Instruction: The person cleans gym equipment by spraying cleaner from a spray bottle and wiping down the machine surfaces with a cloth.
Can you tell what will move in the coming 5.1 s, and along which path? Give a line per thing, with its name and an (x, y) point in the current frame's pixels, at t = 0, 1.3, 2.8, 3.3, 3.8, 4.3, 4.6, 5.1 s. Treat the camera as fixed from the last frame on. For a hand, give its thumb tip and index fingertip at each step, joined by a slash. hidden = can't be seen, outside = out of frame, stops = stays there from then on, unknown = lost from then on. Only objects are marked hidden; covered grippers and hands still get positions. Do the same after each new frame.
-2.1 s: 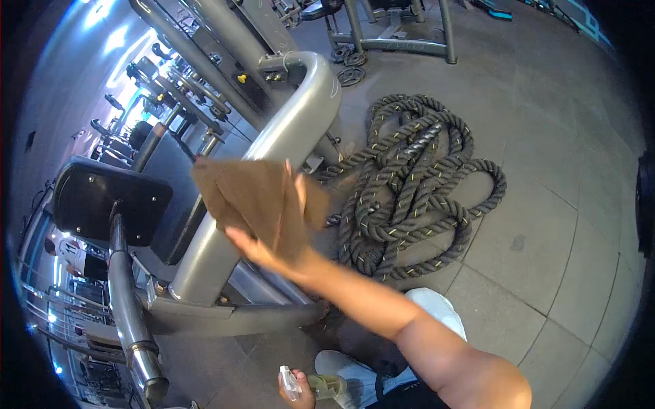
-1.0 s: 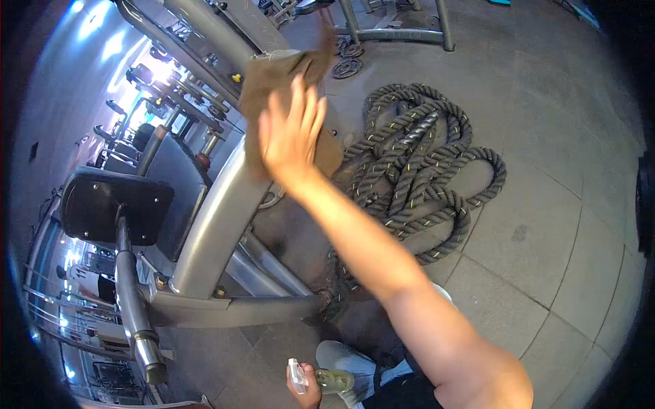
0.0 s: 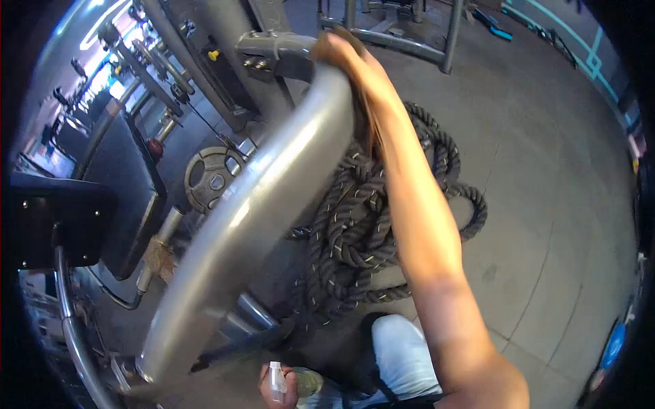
brown cleaning cloth: (353, 82) (306, 95) (310, 72) (271, 57) (298, 50) (312, 65) (302, 84) (327, 70)
clear spray bottle with white nozzle: (297, 382) outside (636, 204) (520, 199) (451, 153) (501, 192) (442, 155) (491, 240)
left hand: (288, 372)/(285, 370) outside (633, 201)/(627, 227) (515, 197)/(510, 207) (442, 147)/(437, 156) (489, 188)/(485, 195) (417, 129)/(406, 139) (474, 237)/(470, 247)
right hand: (331, 42)/(329, 48) (298, 64)/(308, 59) (313, 90)/(296, 46) (268, 48)/(251, 19) (309, 69)/(297, 37) (331, 112)/(314, 49) (282, 48)/(257, 52) (322, 115)/(321, 48)

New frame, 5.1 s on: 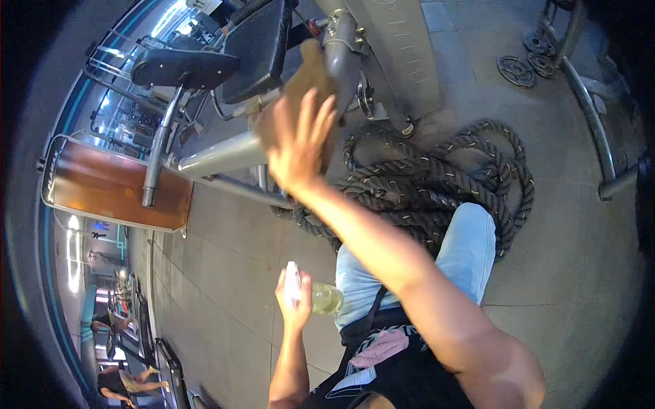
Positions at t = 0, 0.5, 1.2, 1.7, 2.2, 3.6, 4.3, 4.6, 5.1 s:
brown cleaning cloth: (304, 102) (321, 82) (279, 117) (320, 101) (334, 140) (319, 84) (466, 177) (478, 156) (352, 36)
clear spray bottle with white nozzle: (315, 296) (313, 369) (311, 365) (313, 337) (358, 318) (364, 195) (397, 136) (398, 122) (386, 240)
left hand: (306, 277)/(304, 278) (297, 355)/(298, 354) (291, 357)/(293, 356) (293, 341)/(290, 333) (346, 318)/(341, 313) (364, 189)/(357, 194) (387, 109)/(379, 116) (388, 90)/(371, 92) (375, 227)/(372, 229)
right hand: (273, 134)/(283, 93) (321, 111)/(348, 100) (280, 145)/(273, 117) (295, 75)/(305, 66) (295, 75)/(304, 62) (311, 100)/(313, 73) (471, 172)/(461, 184) (466, 167)/(467, 165) (332, 30)/(332, 33)

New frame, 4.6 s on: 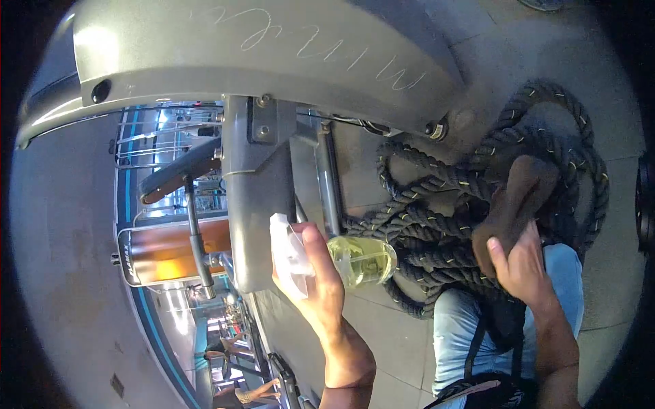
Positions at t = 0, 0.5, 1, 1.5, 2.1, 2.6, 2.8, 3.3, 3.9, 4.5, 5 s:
brown cleaning cloth: (515, 210) (246, 134) (268, 172) (291, 173) (219, 154) (308, 114) (255, 169) (309, 260) (243, 278) (251, 322) (255, 274)
clear spray bottle with white nozzle: (341, 261) (387, 341) (400, 358) (407, 354) (404, 315) (365, 323) (373, 338) (385, 384) (376, 366) (383, 362) (391, 356)
left hand: (306, 228)/(298, 219) (374, 329)/(376, 327) (391, 346)/(392, 344) (402, 345)/(403, 342) (400, 303)/(401, 297) (370, 309)/(373, 307) (377, 334)/(377, 330) (386, 377)/(386, 373) (377, 366)/(378, 361) (387, 361)/(385, 355) (397, 353)/(398, 348)
right hand: (491, 244)/(499, 225) (206, 173)/(224, 149) (235, 191)/(263, 153) (231, 192)/(264, 177) (228, 184)/(228, 155) (275, 89)/(291, 68) (223, 154)/(236, 135) (249, 226)/(261, 217) (251, 278)/(243, 271) (268, 308)/(253, 297) (254, 283)/(234, 270)

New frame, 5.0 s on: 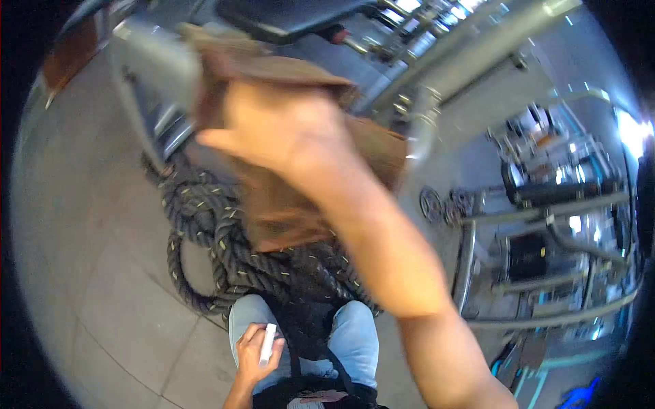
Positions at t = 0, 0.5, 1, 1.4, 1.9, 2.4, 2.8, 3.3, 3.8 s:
brown cleaning cloth: (292, 148) (355, 208) (419, 213) (411, 115) (409, 114) (421, 121) (403, 143) (299, 332) hidden
clear spray bottle with white nozzle: (265, 346) (271, 346) (255, 322) (258, 294) (257, 297) (258, 316) (283, 400) hidden hidden
left hand: (283, 341)/(274, 337) (276, 337)/(271, 336) (267, 318)/(263, 308) (270, 289)/(263, 285) (269, 293)/(259, 280) (271, 317)/(263, 307) (282, 391)/(275, 382) unknown
right hand: (223, 138)/(231, 86) (368, 167)/(377, 160) (433, 194)/(436, 183) (383, 117)/(413, 122) (386, 104)/(408, 108) (420, 117)/(430, 112) (390, 109)/(407, 110) (346, 291)/(314, 279) unknown

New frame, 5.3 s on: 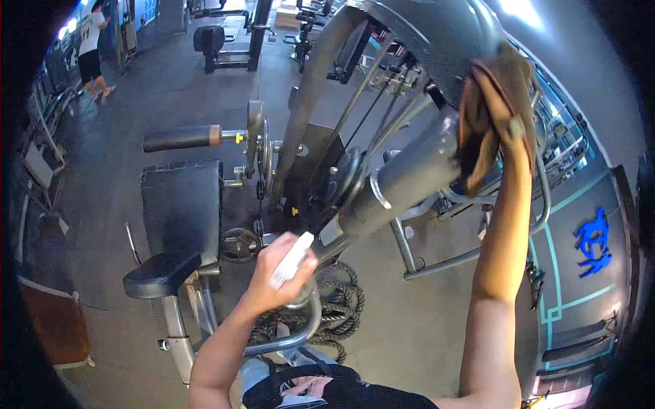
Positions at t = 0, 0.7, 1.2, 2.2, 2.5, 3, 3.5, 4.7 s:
brown cleaning cloth: (491, 118) (343, 170) (323, 189) (320, 184) (328, 186) (334, 177) (332, 175) (341, 297)
clear spray bottle with white nozzle: (293, 271) (279, 235) (244, 316) (228, 327) (232, 333) (239, 331) (253, 336) (234, 314)
left hand: (312, 261)/(307, 256) (300, 227)/(299, 221) (256, 313)/(256, 310) (240, 326)/(240, 322) (244, 333)/(243, 328) (254, 327)/(250, 324) (254, 327)/(247, 310) (251, 312)/(249, 306)
right hand: (476, 73)/(489, 62) (322, 186)/(334, 168) (314, 185)/(315, 174) (303, 178)/(308, 165) (308, 183)/(312, 174) (328, 179)/(335, 172) (316, 168)/(323, 157) (354, 284)/(356, 283)

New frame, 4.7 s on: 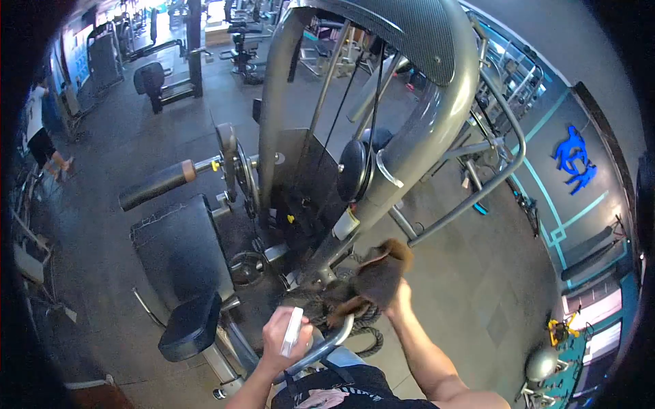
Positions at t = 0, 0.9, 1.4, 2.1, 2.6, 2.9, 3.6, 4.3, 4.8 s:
brown cleaning cloth: (374, 281) (378, 224) (363, 241) (367, 188) (355, 184) (357, 180) (356, 194) (311, 255) (325, 245)
clear spray bottle with white nozzle: (293, 335) (325, 282) (296, 354) (286, 358) (280, 366) (280, 365) (275, 357) (264, 367) (275, 370)
left hand: (309, 327)/(303, 322) (341, 271)/(336, 264) (309, 349)/(305, 343) (299, 353)/(293, 347) (292, 359)/(288, 354) (293, 358)/(290, 349) (288, 352)/(284, 349) (275, 359)/(270, 355) (287, 366)/(280, 363)
right hand: (381, 265)/(381, 264) (342, 222)/(348, 193) (341, 253)/(342, 241) (350, 194)/(348, 162) (330, 181)/(331, 168) (334, 170)/(338, 167) (343, 174)/(341, 162) (307, 253)/(307, 239) (337, 252)/(331, 243)

